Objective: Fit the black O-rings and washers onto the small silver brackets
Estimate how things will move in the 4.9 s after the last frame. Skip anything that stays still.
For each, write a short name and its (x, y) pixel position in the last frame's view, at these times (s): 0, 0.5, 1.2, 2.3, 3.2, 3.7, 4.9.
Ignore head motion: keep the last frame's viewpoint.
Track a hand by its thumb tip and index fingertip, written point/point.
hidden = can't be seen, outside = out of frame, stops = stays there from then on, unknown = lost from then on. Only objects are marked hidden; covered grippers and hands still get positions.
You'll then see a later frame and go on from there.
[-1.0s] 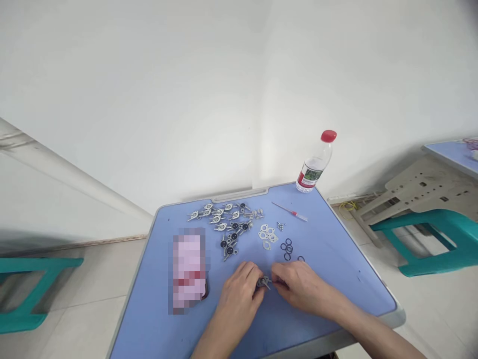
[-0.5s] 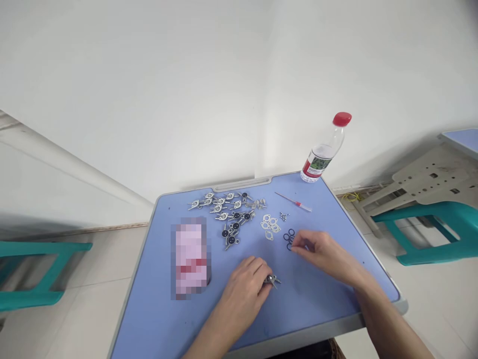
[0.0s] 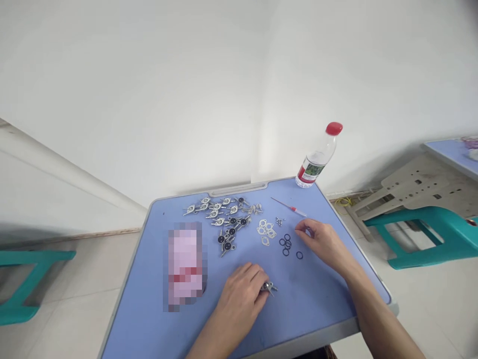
right hand: (300, 231)/(297, 233) (290, 218)/(284, 215) (284, 237)/(282, 240) (284, 289)/(270, 290) (278, 286)/(272, 290) (278, 288)/(271, 290) (291, 240)/(292, 258)

